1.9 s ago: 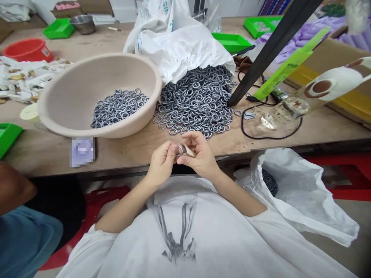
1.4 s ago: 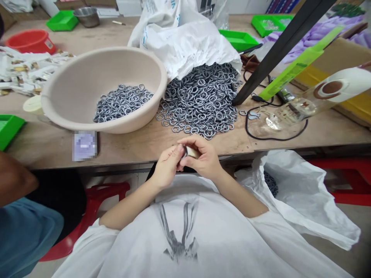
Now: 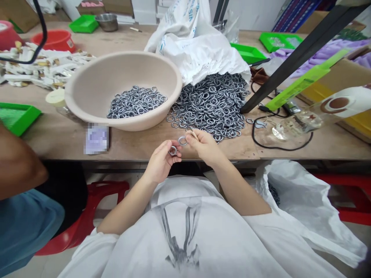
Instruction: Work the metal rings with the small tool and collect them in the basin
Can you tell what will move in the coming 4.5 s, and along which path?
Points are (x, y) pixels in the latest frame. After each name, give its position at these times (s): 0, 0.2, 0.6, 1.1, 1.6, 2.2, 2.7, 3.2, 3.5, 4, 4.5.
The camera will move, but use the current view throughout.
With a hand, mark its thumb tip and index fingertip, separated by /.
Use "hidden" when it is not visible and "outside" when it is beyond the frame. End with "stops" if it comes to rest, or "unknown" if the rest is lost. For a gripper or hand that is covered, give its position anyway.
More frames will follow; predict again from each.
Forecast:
small knife with cream handle: (193, 134) (190, 144) (193, 149) (188, 157) (193, 148) (197, 141) (199, 153) (190, 157) (190, 155) (197, 146) (203, 137)
bunch of metal rings: (173, 151) (182, 154) (185, 156) (185, 152) (189, 161) (181, 156) (187, 161) (187, 154) (187, 153) (184, 157) (180, 156)
left hand: (175, 141)/(179, 145) (183, 143)/(184, 154) (189, 146)/(186, 161) (188, 144)/(182, 163) (190, 151)/(182, 169) (184, 151)/(187, 149) (196, 153)/(190, 164) (190, 147)/(188, 157) (190, 148)/(186, 158) (191, 151)/(188, 161) (185, 149)/(186, 147)
right hand: (183, 134)/(184, 142) (182, 142)/(182, 150) (186, 151)/(184, 146) (187, 160)/(196, 167) (194, 141)/(200, 153) (196, 143)/(196, 144) (188, 158)/(192, 154) (189, 161)/(197, 166) (189, 156)/(195, 165) (193, 129)/(198, 135) (192, 134)/(195, 142)

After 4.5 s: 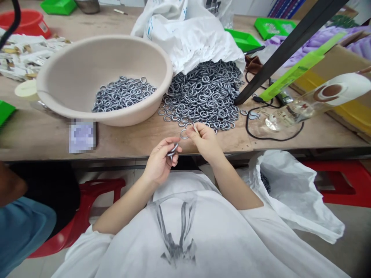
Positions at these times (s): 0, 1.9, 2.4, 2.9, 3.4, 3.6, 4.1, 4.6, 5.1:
small knife with cream handle: (195, 130) (188, 126) (196, 142) (191, 145) (190, 146) (195, 138) (182, 150) (182, 124) (185, 133)
bunch of metal rings: (173, 151) hidden (183, 139) (178, 143) (183, 144) (179, 144) (180, 144) (175, 146) (174, 142)
right hand: (184, 127)/(188, 136) (185, 130)/(188, 128) (189, 139)/(186, 141) (179, 147)/(179, 133) (180, 146)/(178, 140) (185, 139)/(187, 144) (177, 153)/(190, 160) (180, 127)/(183, 126) (174, 135)/(175, 140)

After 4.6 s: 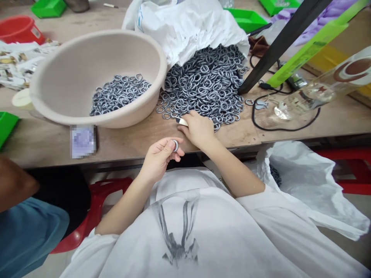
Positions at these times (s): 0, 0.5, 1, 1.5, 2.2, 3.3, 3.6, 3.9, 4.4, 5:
small knife with cream handle: (182, 121) (184, 131) (188, 132) (174, 144) (186, 125) (171, 118) (168, 117) (180, 120) (179, 138) (175, 143)
bunch of metal rings: (175, 146) (173, 142) (172, 143) (172, 141) (163, 149) (157, 148) (152, 151) (156, 152) (171, 137) (169, 148)
left hand: (177, 141)/(180, 143) (170, 134)/(173, 145) (173, 134)/(172, 151) (175, 136)/(168, 151) (164, 132)/(170, 139) (161, 133)/(160, 147) (153, 136)/(154, 140) (164, 129)/(161, 137) (173, 133)/(171, 145) (175, 138)/(171, 149)
right hand: (180, 125)/(183, 123) (173, 135)/(175, 140) (179, 136)/(179, 143) (172, 145)/(185, 154) (175, 127)/(176, 131) (170, 122)/(171, 117) (172, 116)/(170, 117) (170, 125)/(172, 129) (170, 140)/(171, 133) (172, 142)/(185, 150)

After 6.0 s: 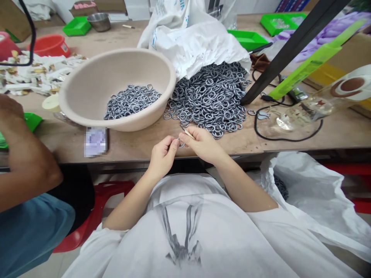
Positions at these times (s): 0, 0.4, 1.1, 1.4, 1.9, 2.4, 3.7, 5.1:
small knife with cream handle: (188, 134) (187, 139) (182, 123) (186, 123) (189, 135) (189, 134) (189, 143) (192, 123)
bunch of metal rings: (179, 143) (176, 147) (172, 153) (165, 155) (174, 152) (178, 150) (177, 160) (179, 134)
left hand: (179, 140)/(179, 147) (182, 138)/(176, 150) (178, 143)/(174, 151) (170, 144)/(170, 147) (174, 133)/(181, 145) (180, 138)/(178, 151) (184, 145)/(179, 158) (182, 127)/(175, 146)
right hand: (177, 136)/(184, 143) (185, 139)/(189, 148) (181, 127)/(184, 124) (185, 124)/(186, 124) (179, 136)/(179, 138) (178, 136)/(180, 139) (181, 142)/(182, 143) (183, 128)/(180, 127)

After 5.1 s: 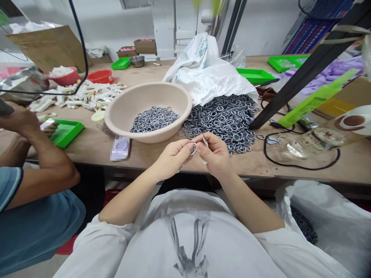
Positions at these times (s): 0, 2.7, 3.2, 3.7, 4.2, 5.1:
small knife with cream handle: (205, 141) (360, 138) (216, 151) (205, 144) (191, 160) (197, 139)
small cluster of metal rings: hidden (197, 145) (204, 150) (193, 150) (192, 154) (180, 156)
left hand: (196, 143)/(189, 158) (200, 148)/(200, 143) (203, 145)/(201, 151) (195, 144)/(192, 159) (192, 148)/(188, 162) (181, 145)/(184, 149)
right hand: (197, 144)/(194, 143) (312, 129)/(284, 131) (207, 152)/(206, 144) (202, 145)/(196, 150) (188, 163)/(198, 169) (188, 141)/(189, 145)

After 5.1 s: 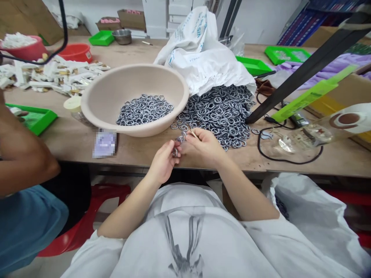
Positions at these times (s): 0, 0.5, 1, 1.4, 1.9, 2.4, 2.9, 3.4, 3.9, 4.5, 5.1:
small knife with cream handle: (194, 134) (191, 151) (189, 158) (192, 156) (206, 147) (199, 150) (201, 153) (199, 149) (194, 159) (206, 149) (207, 147)
small cluster of metal rings: (175, 152) (183, 145) (184, 149) (187, 152) (190, 152) (190, 147) (184, 150) (189, 155) (191, 153) (193, 159) (195, 161)
left hand: (176, 140)/(179, 145) (188, 146)/(186, 154) (188, 146)/(183, 158) (193, 152)/(187, 160) (194, 154)/(193, 161) (191, 149)/(192, 150) (184, 143)/(183, 149) (197, 160)/(192, 159) (197, 161)/(191, 159) (197, 168)/(193, 170) (191, 149)/(196, 160)
right hand: (184, 136)/(184, 141) (183, 155)/(184, 147) (190, 160)/(193, 167) (193, 156)/(198, 165) (196, 146)/(198, 153) (190, 151)/(191, 148) (190, 151)/(191, 152) (189, 153)/(188, 149) (197, 158)/(203, 170) (196, 152)/(194, 157) (196, 148)/(194, 149)

